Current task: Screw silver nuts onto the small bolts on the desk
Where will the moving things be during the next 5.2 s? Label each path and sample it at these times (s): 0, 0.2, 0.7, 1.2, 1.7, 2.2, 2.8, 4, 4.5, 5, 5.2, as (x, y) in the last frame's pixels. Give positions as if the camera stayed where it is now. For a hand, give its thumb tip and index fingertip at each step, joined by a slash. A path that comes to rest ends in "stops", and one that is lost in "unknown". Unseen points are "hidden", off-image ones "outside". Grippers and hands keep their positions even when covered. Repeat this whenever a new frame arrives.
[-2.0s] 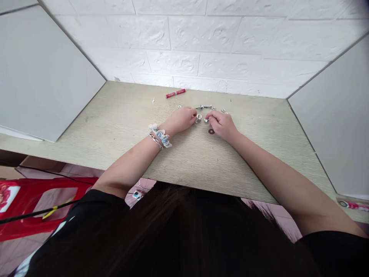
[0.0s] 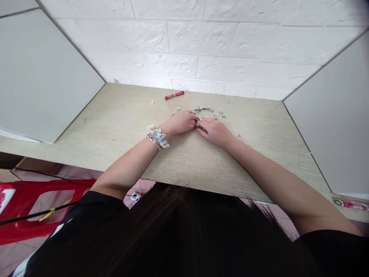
left hand: (195, 124)/(198, 125) (199, 127)/(197, 128) (201, 127)/(203, 127) (206, 106)/(214, 102) (219, 120)/(221, 109) (216, 114)/(222, 105) (201, 114)/(204, 110) (199, 126)/(201, 126) stops
right hand: (198, 128)/(196, 129) (202, 125)/(197, 127) (203, 126)/(198, 120) (203, 122)/(200, 115) (200, 125)/(198, 122) (199, 123)/(197, 122) (210, 110)/(210, 110) (199, 123)/(198, 122) (201, 124)/(194, 121) (200, 123)/(195, 125) (200, 123)/(197, 125)

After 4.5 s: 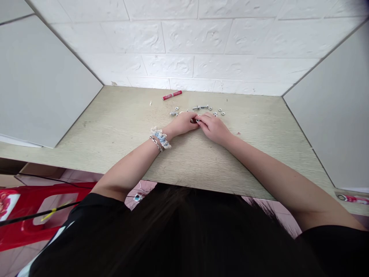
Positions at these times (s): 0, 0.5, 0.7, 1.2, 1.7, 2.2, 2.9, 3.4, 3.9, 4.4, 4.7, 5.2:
right hand: (199, 123)/(192, 121) (199, 122)/(194, 124) (198, 123)/(195, 124) (198, 123)/(198, 123) (200, 122)/(195, 123) (200, 123)/(195, 123) (198, 123)/(201, 124) (197, 123)/(200, 123) (199, 122)/(197, 123) (200, 123)/(195, 123) (200, 122)/(195, 123) (200, 121)/(197, 125)

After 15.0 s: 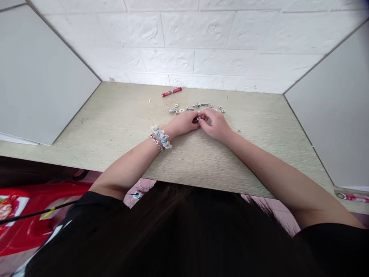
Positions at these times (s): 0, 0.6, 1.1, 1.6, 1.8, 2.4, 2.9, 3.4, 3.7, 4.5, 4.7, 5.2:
small silver bolt: (197, 119) (197, 118) (198, 119) (198, 119) (198, 119) (198, 119) (198, 121) (199, 115) (198, 112) (201, 111) (202, 111) (200, 107)
small silver nut: (198, 119) (198, 118) (199, 119) (199, 118) (199, 118) (199, 118) (200, 117) (201, 115) (200, 113) (202, 112) (203, 112) (202, 109)
left hand: (199, 124)/(201, 123) (198, 124)/(200, 124) (200, 124)/(198, 124) (200, 125)/(198, 124) (200, 125)/(199, 123) (200, 125)/(197, 124) (200, 126)/(198, 125) (200, 119)/(199, 120) (201, 114)/(197, 116) (203, 108)/(200, 113) (203, 109)/(203, 113) (200, 106)/(200, 109)
right hand: (201, 120)/(198, 120) (199, 121)/(201, 120) (201, 119)/(204, 122) (203, 114)/(205, 122) (203, 114)/(202, 121) (206, 113)/(214, 124) (205, 115)/(213, 124) (202, 118)/(199, 116) (201, 118)/(197, 114) (201, 111)/(203, 115) (202, 110)/(203, 115) (203, 110)/(206, 116)

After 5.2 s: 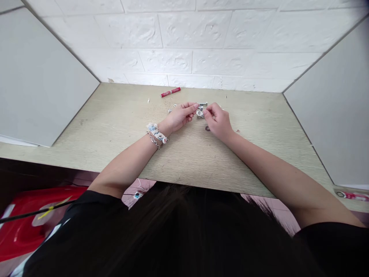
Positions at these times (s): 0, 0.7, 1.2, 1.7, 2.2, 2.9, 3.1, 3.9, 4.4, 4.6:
right hand: (201, 110)/(205, 116) (199, 114)/(202, 111) (199, 115)/(204, 117) (201, 117)/(197, 110) (200, 116)/(195, 106) (200, 118)/(193, 107) (200, 120)/(193, 106) (200, 116)/(196, 107) stops

